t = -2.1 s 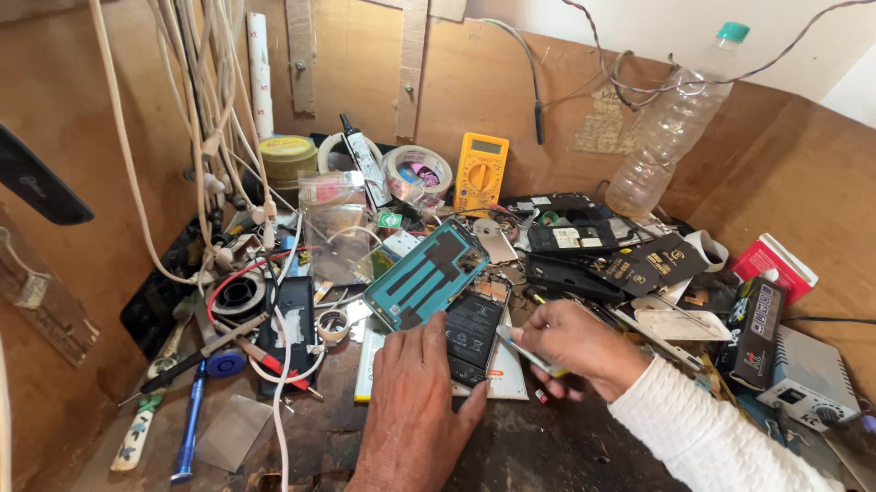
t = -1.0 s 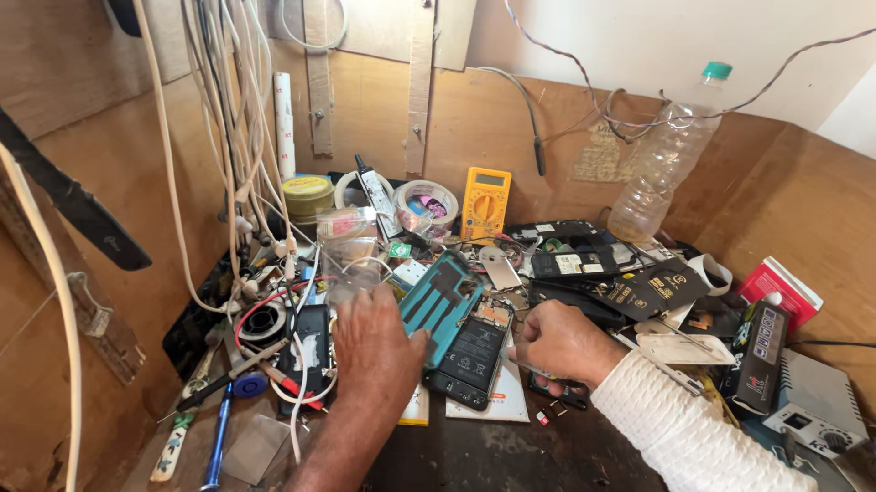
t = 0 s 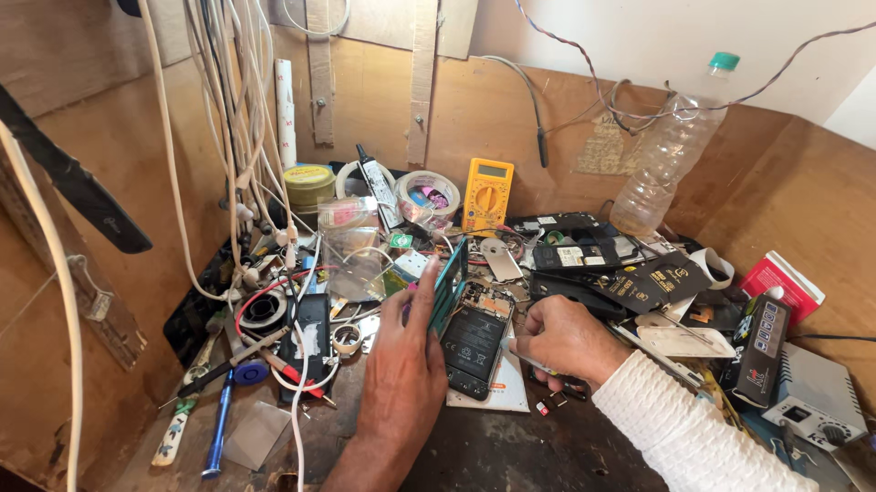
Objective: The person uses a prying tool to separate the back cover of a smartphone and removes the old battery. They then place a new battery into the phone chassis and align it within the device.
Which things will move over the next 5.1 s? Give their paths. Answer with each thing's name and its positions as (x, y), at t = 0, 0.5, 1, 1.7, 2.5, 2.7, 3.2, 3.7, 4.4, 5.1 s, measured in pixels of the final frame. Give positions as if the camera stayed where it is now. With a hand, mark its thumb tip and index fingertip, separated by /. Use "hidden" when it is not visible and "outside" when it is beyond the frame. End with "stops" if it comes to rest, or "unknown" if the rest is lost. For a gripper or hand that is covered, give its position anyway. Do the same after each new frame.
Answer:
teal phone back cover: (448, 287) (442, 287) (442, 285) (441, 286) (434, 288) (422, 291) (403, 284) (386, 282) (396, 298) (396, 298)
open smartphone chassis: (474, 342) (474, 342) (474, 342) (474, 342) (474, 342) (474, 342) (474, 342) (474, 342) (474, 342) (490, 320)
black phone battery: (472, 344) (472, 344) (472, 344) (472, 344) (472, 344) (472, 344) (472, 344) (472, 344) (472, 344) (491, 326)
flat metal prying tool: (531, 361) (535, 357) (510, 294) (496, 295) (514, 265) (521, 279) (534, 332) (534, 337) stops
left hand: (426, 340)/(428, 261) (443, 355)/(435, 303) (443, 358)/(433, 309) (437, 361)/(432, 309) (430, 360)/(424, 301) (416, 342)/(401, 288) (404, 310)/(366, 270) (411, 319)/(356, 270) (440, 338)/(407, 293) (494, 352)/(444, 302)
right hand: (514, 346)/(529, 355) (515, 343)/(539, 354) (487, 297)/(492, 293) (481, 304)/(479, 296) (494, 288)/(487, 292) (504, 297)/(499, 301) (504, 333)/(504, 343) (505, 341)/(504, 351) (511, 345)/(511, 359) (515, 344)/(519, 361)

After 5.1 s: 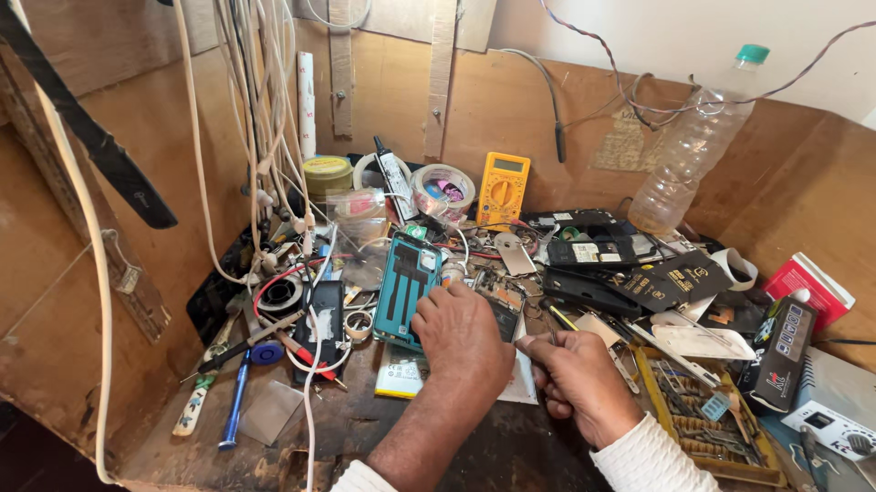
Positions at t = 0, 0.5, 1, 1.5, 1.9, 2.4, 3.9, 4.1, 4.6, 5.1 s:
open smartphone chassis: (501, 314) (505, 283) (504, 286) (507, 286) (505, 287) (502, 287) (501, 285) (498, 285) (493, 285) (487, 281)
black phone battery: (502, 320) (507, 289) (506, 291) (508, 292) (507, 293) (503, 293) (503, 291) (500, 289) (497, 286) (492, 282)
flat metal prying tool: (550, 338) (571, 325) (564, 313) (560, 311) (551, 303) (552, 318) (523, 313) (509, 305) (502, 304) (501, 308)
left hand: (505, 346)/(456, 295) (519, 296)/(513, 285) (477, 270)/(503, 264) (471, 272)/(498, 265) (471, 273)/(498, 272) (468, 274)/(495, 271) (468, 262)/(516, 257) (462, 265)/(510, 260) (462, 266)/(507, 264) (461, 265)/(503, 263)
right hand: (526, 340)/(529, 356) (555, 314)/(555, 344) (568, 308)/(559, 309) (556, 303)/(556, 290) (547, 302)/(550, 287) (540, 296)/(536, 289) (516, 311)/(517, 307) (507, 307)/(511, 300) (501, 308)/(503, 299) (498, 306)/(502, 295)

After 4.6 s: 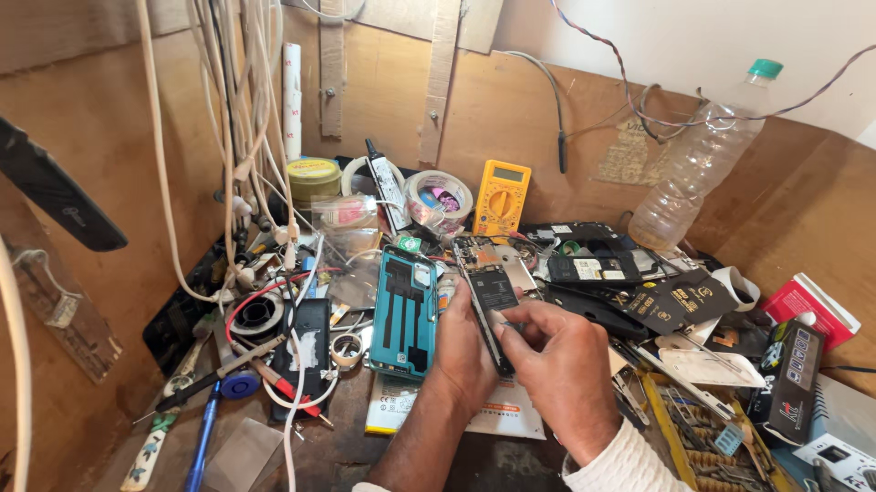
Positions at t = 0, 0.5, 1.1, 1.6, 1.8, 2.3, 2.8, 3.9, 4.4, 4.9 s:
flat metal prying tool: (502, 324) (501, 329) (536, 329) (561, 328) (557, 328) (545, 322) (532, 305) (574, 330) (531, 285) (527, 282)
right hand: (501, 328)/(503, 318) (499, 326)/(502, 314) (498, 339)/(500, 323) (554, 308)/(552, 299) (552, 315)/(550, 305) (546, 325)/(548, 311) (539, 321)/(536, 322) (559, 310)/(553, 300) (531, 286)/(534, 274) (524, 285)/(524, 277)

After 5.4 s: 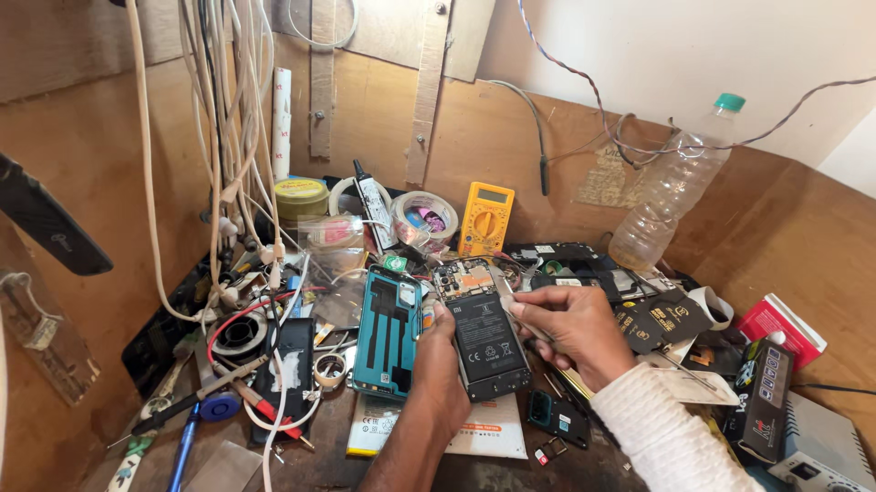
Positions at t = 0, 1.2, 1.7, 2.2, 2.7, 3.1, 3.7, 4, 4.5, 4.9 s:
flat metal prying tool: (530, 324) (541, 370) hidden hidden hidden hidden hidden hidden (519, 359) hidden
left hand: (439, 305)/(480, 305) (437, 298)/(491, 289) (438, 297)/(498, 294) (440, 299)/(498, 297) (440, 303)/(497, 299) (437, 301)/(494, 293) (436, 301)/(496, 291) (439, 300)/(495, 290) (436, 296)/(489, 289) (433, 295)/(483, 288)
right hand: (519, 311)/(515, 305) (528, 376)/(526, 356) (535, 377)/(525, 358) (541, 385)/(524, 357) (542, 390)/(527, 356) (548, 397)/(525, 357) (552, 402)/(525, 357) (558, 395)/(524, 353) (539, 368)/(537, 335) (508, 341)/(525, 331)

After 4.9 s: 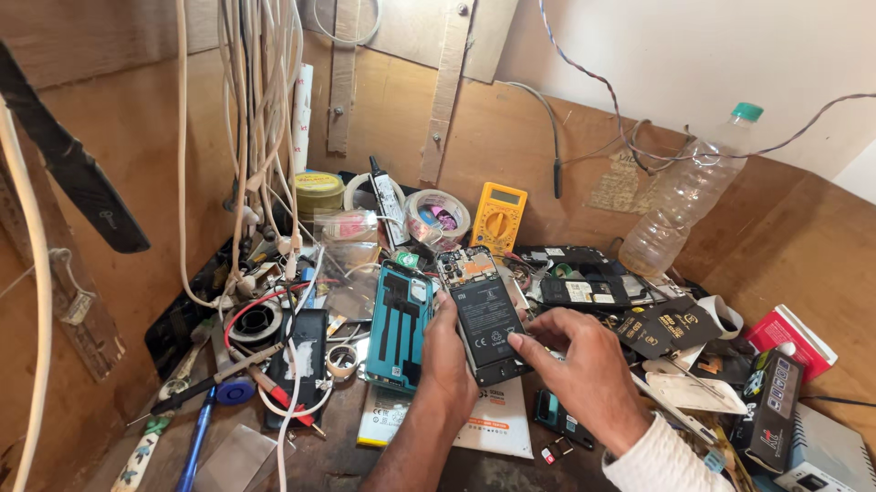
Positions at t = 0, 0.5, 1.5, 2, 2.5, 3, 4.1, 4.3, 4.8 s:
black phone battery: (489, 321) (486, 324) (483, 320) (484, 321) (488, 314) (587, 321) (583, 363) (580, 360) (574, 350)
flat metal prying tool: hidden hidden (528, 382) (530, 386) (543, 406) stops
right hand: (516, 341)/(533, 332) (498, 338)/(521, 329) (487, 332)/(492, 337) (484, 331)/(492, 334) (488, 311)/(498, 311) (604, 321)/(603, 321) (589, 341)/(600, 341) (548, 336)/(550, 333) (518, 331)/(525, 337)

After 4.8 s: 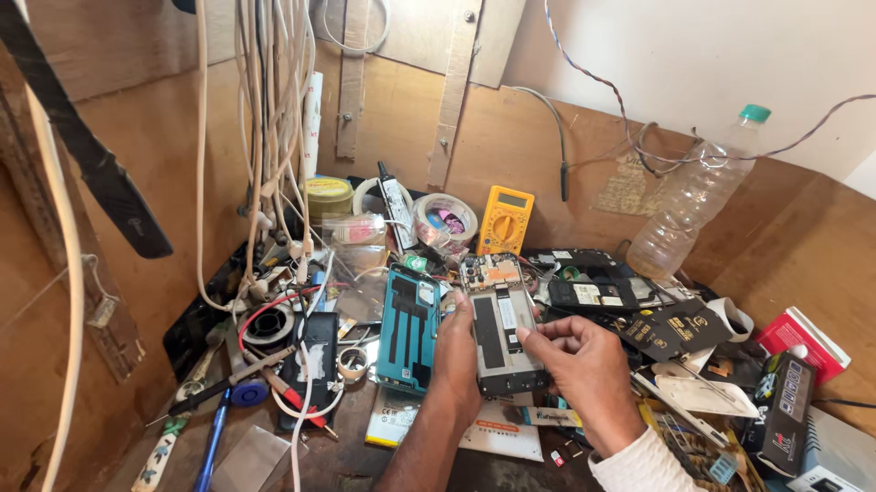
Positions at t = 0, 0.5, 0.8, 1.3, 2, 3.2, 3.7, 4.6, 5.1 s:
open smartphone chassis: (501, 325) (503, 326) (505, 327) (507, 328) (490, 322) (509, 348) (507, 364) (492, 377) (490, 377)
flat metal prying tool: (547, 417) (547, 417) (547, 417) (547, 417) (560, 421) (619, 396) (615, 391) (615, 396) (626, 407)
white battery with yellow edge: (393, 417) (393, 417) (393, 417) (393, 417) (393, 417) (393, 417) (393, 417) (425, 400) (410, 396)
left hand: (459, 293)/(508, 294) (461, 297)/(514, 295) (464, 294)/(511, 298) (464, 296)/(509, 298) (447, 289)/(503, 292) (504, 341)/(470, 292) (491, 360)/(467, 328) (428, 420)/(366, 371) (410, 399)/(372, 382)
right hand: (526, 333)/(533, 339) (522, 335)/(532, 343) (516, 344)/(532, 341) (537, 350)/(534, 339) (551, 424)/(550, 399) (618, 394)/(630, 389) (614, 393)/(626, 388) (609, 396)/(619, 393) (480, 444)/(490, 410)

